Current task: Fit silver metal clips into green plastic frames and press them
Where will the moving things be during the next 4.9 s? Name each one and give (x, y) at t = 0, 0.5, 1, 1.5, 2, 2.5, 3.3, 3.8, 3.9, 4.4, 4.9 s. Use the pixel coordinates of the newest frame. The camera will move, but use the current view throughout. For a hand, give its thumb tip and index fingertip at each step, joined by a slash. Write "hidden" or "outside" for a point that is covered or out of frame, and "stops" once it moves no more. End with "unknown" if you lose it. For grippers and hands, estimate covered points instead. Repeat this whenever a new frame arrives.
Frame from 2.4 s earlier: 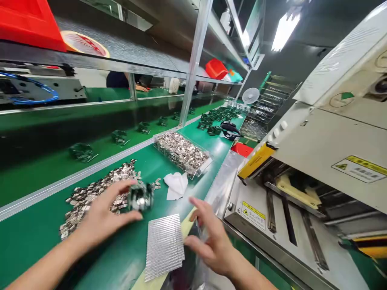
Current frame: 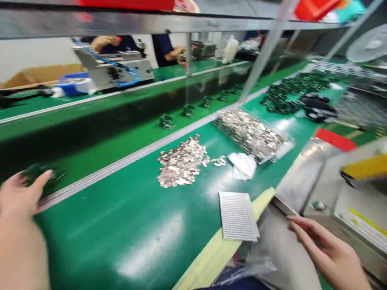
green plastic frame: hidden hidden (168, 225) (213, 192) (210, 191) (233, 203) (243, 218) (239, 220) (239, 221) (256, 246) (244, 205)
silver metal clip: hidden hidden (221, 167) (222, 167) (217, 167) (261, 208) (249, 223) hidden hidden hidden hidden

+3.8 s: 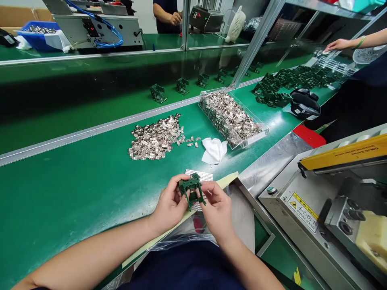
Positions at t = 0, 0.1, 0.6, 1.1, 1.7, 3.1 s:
green plastic frame: (192, 190) (191, 191) (199, 210) (204, 179) (203, 175) (248, 219)
left hand: (192, 193)/(189, 178) (192, 194)/(189, 179) (201, 213)/(198, 195) (205, 182)/(202, 169) (205, 178)/(201, 166) (238, 217)/(243, 199)
right hand: (197, 191)/(198, 192) (196, 191)/(198, 194) (207, 211)/(210, 214) (210, 211)/(205, 215) (206, 217)/(204, 225) (251, 239)/(264, 203)

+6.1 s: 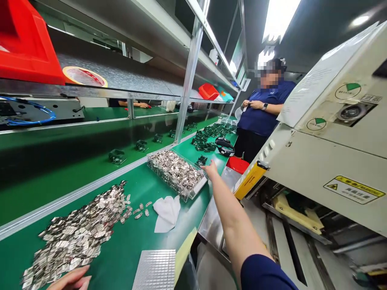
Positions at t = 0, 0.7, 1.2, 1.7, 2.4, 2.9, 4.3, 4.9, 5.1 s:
green plastic frame: (201, 161) (157, 156) hidden hidden hidden hidden hidden hidden hidden
green plastic frame: hidden hidden hidden outside outside outside outside (161, 268) (161, 267)
silver metal clip: hidden hidden hidden (146, 208) outside outside hidden hidden hidden

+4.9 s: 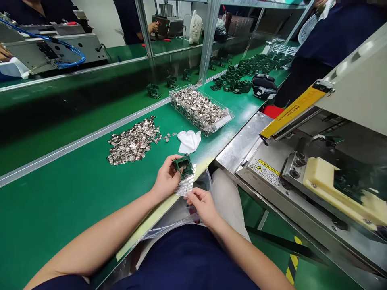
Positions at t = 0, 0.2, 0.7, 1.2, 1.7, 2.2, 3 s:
green plastic frame: (357, 185) (357, 185) (357, 185) (357, 185) (357, 185) (357, 185) outside
green plastic frame: (183, 166) (183, 167) (182, 166) (186, 169) (188, 170) (191, 173) (374, 177)
left hand: (184, 168)/(183, 159) (184, 168)/(183, 159) (183, 168)/(181, 159) (184, 173)/(183, 162) (184, 174)/(185, 164) (189, 176)/(190, 165) outside/(368, 159)
right hand: (187, 192)/(185, 199) (187, 193)/(184, 203) (192, 196)/(192, 202) (188, 170)/(186, 173) (189, 169)/(191, 174) (198, 175)/(199, 170) outside

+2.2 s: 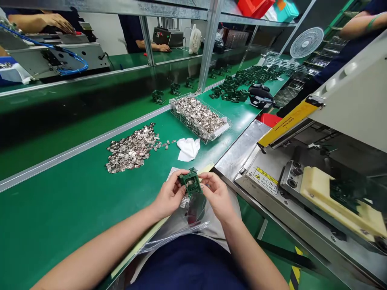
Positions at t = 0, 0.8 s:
green plastic frame: (349, 196) outside
green plastic frame: (191, 182) (368, 187)
left hand: (189, 185)/(189, 174) outside/(362, 170)
right hand: (198, 184)/(198, 179) outside

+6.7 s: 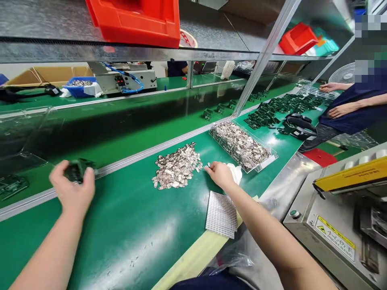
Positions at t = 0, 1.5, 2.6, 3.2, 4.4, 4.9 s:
green plastic frame: (79, 171) (240, 236) (238, 237) (232, 220) (241, 214) (243, 216)
silver metal clip: (205, 168) (249, 244) hidden hidden hidden hidden
left hand: (121, 176)/(112, 166) (251, 253)/(237, 221) (237, 239)/(231, 223) (235, 224)/(230, 209) (245, 215)/(237, 203) (242, 219)/(240, 206)
right hand: (206, 167)/(210, 171) (251, 243)/(251, 249) (245, 240)/(246, 243) (258, 239)/(251, 240) (229, 249)/(226, 263) (256, 226)/(249, 225)

